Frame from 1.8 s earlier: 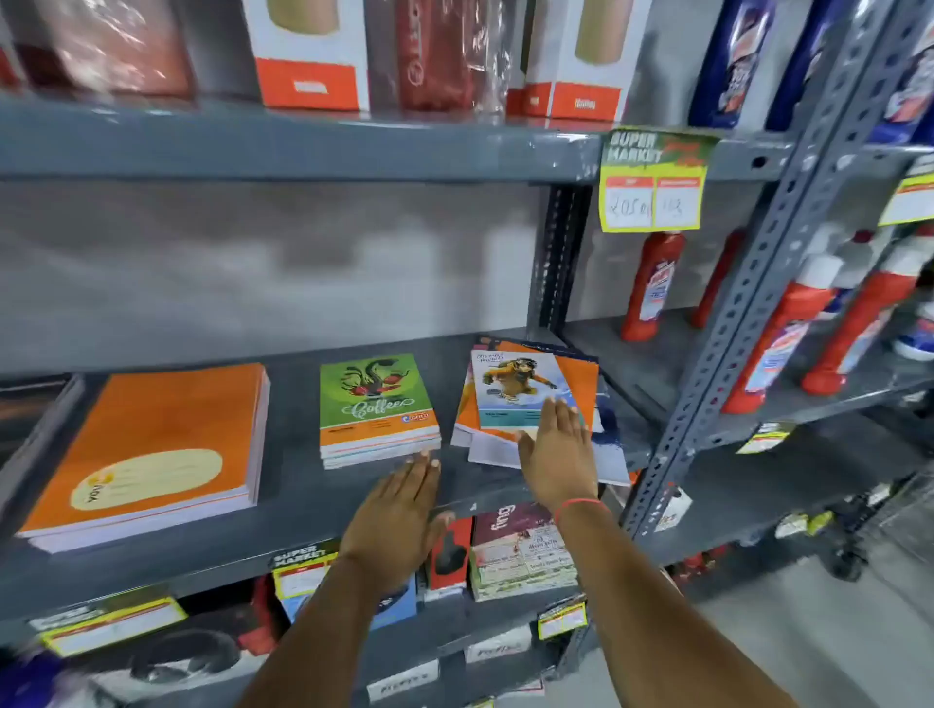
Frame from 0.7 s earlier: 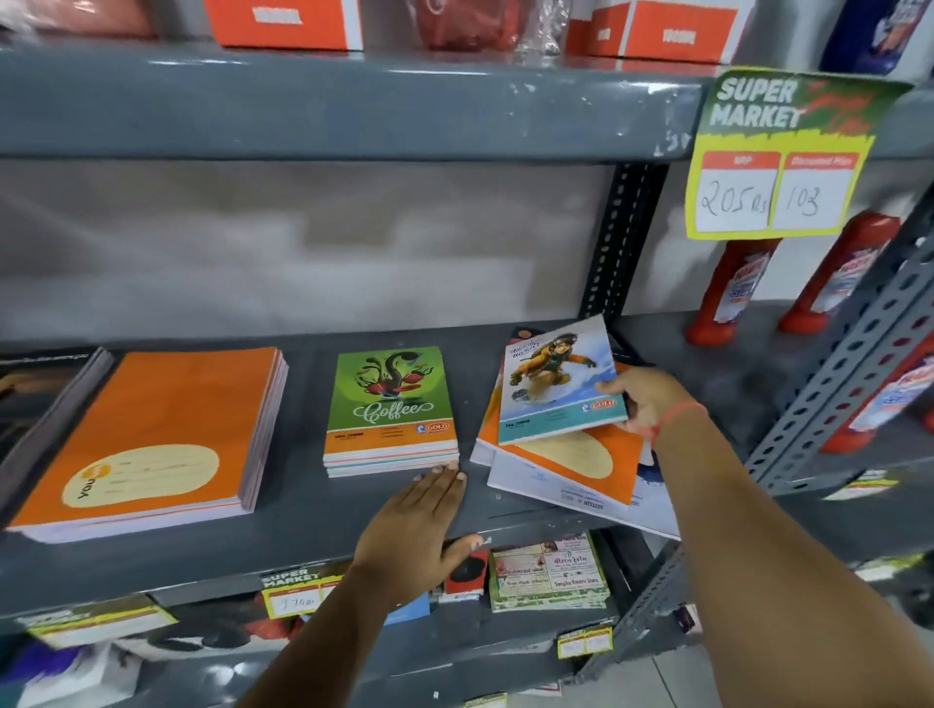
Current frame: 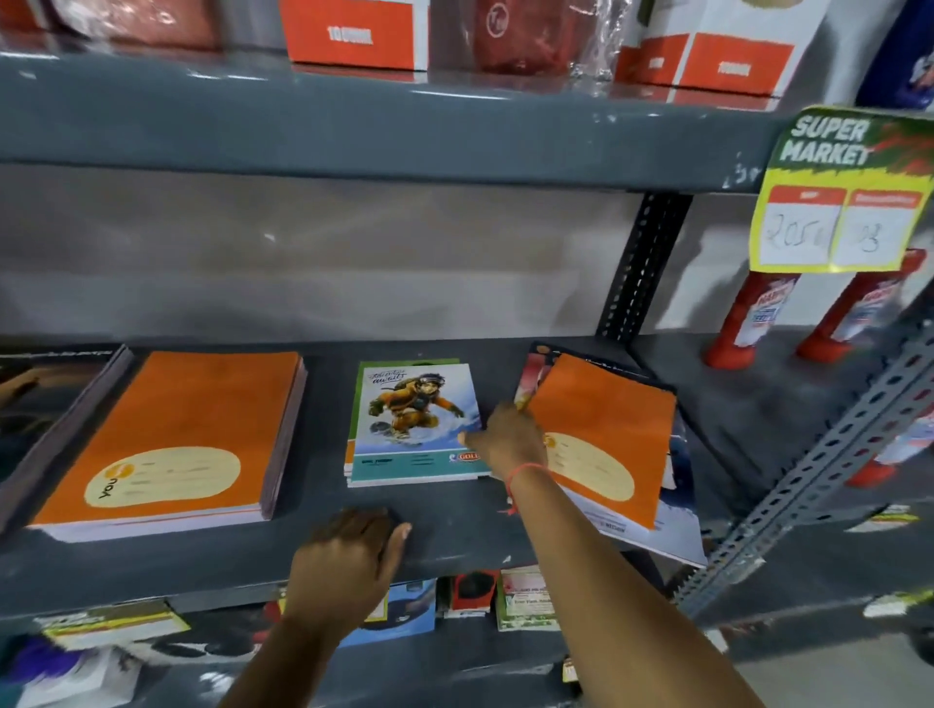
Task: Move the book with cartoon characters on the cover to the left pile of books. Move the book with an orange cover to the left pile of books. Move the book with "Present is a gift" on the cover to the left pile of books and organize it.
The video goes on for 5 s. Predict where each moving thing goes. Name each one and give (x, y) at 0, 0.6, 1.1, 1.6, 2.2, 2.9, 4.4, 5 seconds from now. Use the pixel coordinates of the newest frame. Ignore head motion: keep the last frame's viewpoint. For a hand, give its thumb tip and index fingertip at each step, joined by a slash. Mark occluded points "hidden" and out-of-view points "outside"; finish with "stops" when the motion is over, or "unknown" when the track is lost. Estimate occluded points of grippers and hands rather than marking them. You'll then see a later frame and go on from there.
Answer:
orange cover book: (598, 435) (599, 434) (607, 440) (601, 436) (203, 417) (157, 449) (177, 447) (177, 447)
"Present is a gift" book: (664, 518) (664, 518) (664, 518) (664, 518) (664, 518) (664, 518) (315, 372) outside
left hand: (408, 514)/(388, 543) (537, 430)/(525, 426) (536, 430)/(537, 429) (527, 427)/(526, 436) (106, 453)/(88, 471) (245, 428)/(243, 404) (208, 446)/(228, 437) outside
right hand: (462, 428)/(486, 425) (639, 479)/(656, 471) (648, 484)/(669, 472) (634, 483)/(637, 474) (258, 439)/(271, 434) (386, 401)/(405, 396) (395, 405)/(401, 400) outside

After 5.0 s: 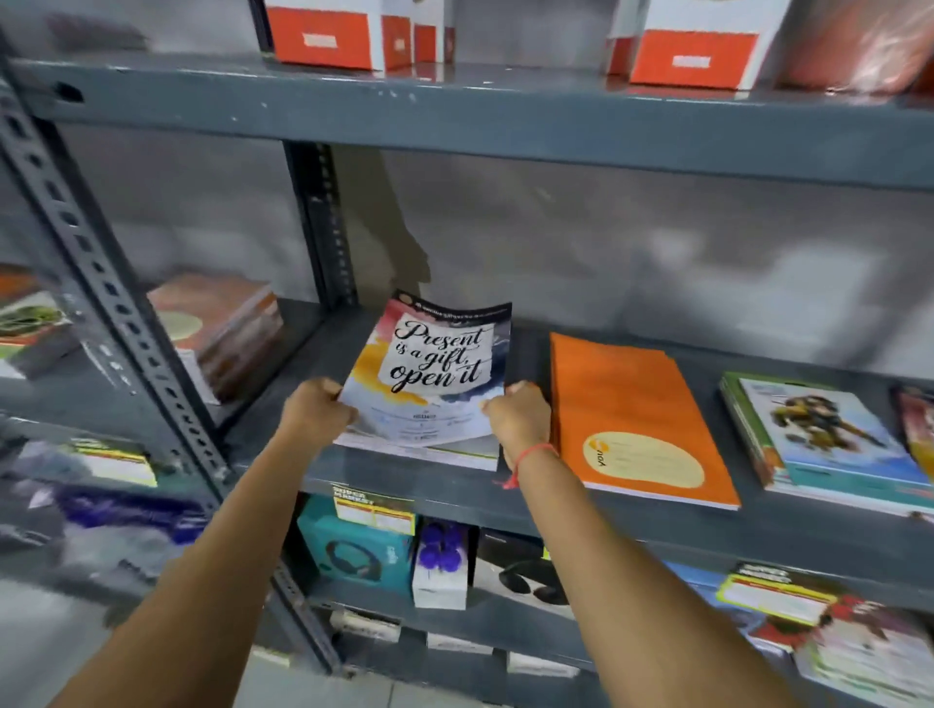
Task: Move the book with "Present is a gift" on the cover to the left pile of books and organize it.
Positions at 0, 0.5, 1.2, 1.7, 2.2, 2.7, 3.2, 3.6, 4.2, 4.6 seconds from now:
"Present is a gift" book: (432, 372) (431, 385) (428, 412) (428, 412) (428, 412) (428, 412) (428, 412) hidden hidden hidden
"Present is a gift" book: (919, 423) (919, 423) outside (900, 481) (918, 488) (823, 376) (468, 349) (445, 390) stops
left hand: (354, 419)/(347, 415) (349, 410)/(331, 390) outside outside outside (887, 413)/(902, 396) (387, 401)/(412, 385) (342, 431)/(336, 401) (336, 411)/(338, 390) (333, 436)/(337, 399)
right hand: (489, 407)/(497, 399) (497, 405)/(502, 404) outside outside outside outside (547, 414)/(564, 416) (478, 437)/(507, 429) (489, 417)/(513, 402) (464, 461)/(500, 417)

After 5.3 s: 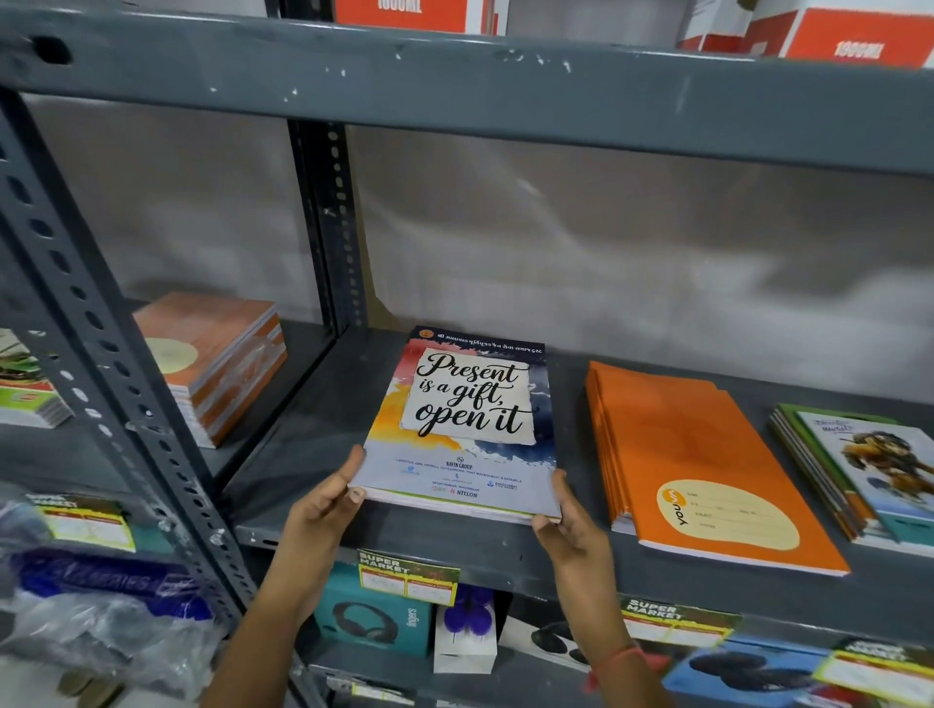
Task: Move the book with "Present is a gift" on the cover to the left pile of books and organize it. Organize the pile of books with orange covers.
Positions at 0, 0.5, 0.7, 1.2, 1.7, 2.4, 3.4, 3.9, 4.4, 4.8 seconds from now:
orange cover book: (703, 463) (703, 463) (703, 463) (703, 463) (703, 463) (703, 463) (711, 465) (694, 455) (692, 447) (688, 444)
left hand: (365, 491)/(367, 448) (362, 490)/(364, 447) (361, 490)/(361, 450) (361, 485)/(359, 449) (358, 485)/(364, 455) (350, 488)/(342, 466) (676, 546)/(629, 486) (646, 529)/(641, 488) (631, 517)/(624, 488) (627, 517)/(620, 485)
right hand: (529, 515)/(548, 471) (531, 510)/(548, 465) (531, 509)/(548, 465) (536, 507)/(548, 466) (534, 513)/(548, 468) (541, 531)/(551, 482) (821, 595)/(781, 499) (789, 557)/(791, 502) (792, 547)/(793, 500) (791, 550)/(793, 502)

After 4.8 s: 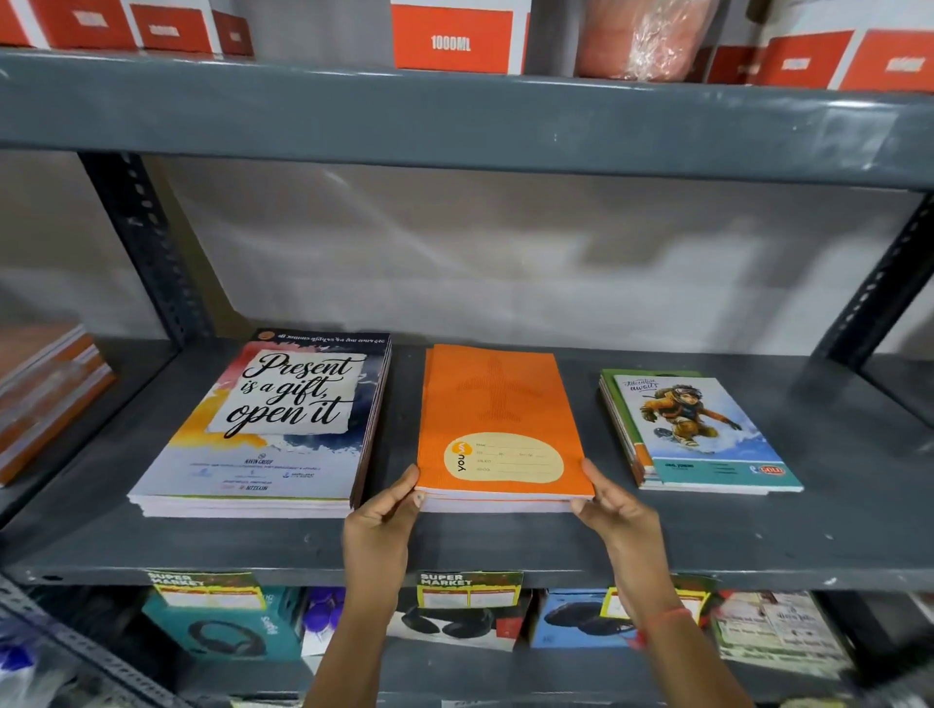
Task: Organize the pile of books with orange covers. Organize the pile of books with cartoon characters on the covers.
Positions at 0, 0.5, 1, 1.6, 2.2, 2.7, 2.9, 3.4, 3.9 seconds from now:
cartoon snowboarding monkey book: (698, 429) (698, 429) (698, 429) (661, 425) stops
left hand: (421, 496)/(417, 467) (420, 497)/(418, 470) (621, 495)/(609, 445) (665, 468)/(636, 441) (662, 484)/(640, 447) (648, 475)/(634, 452) stops
right hand: (567, 504)/(577, 460) (569, 503)/(576, 462) (823, 500)/(822, 486) (768, 471)/(762, 439) (764, 481)/(760, 445) stops

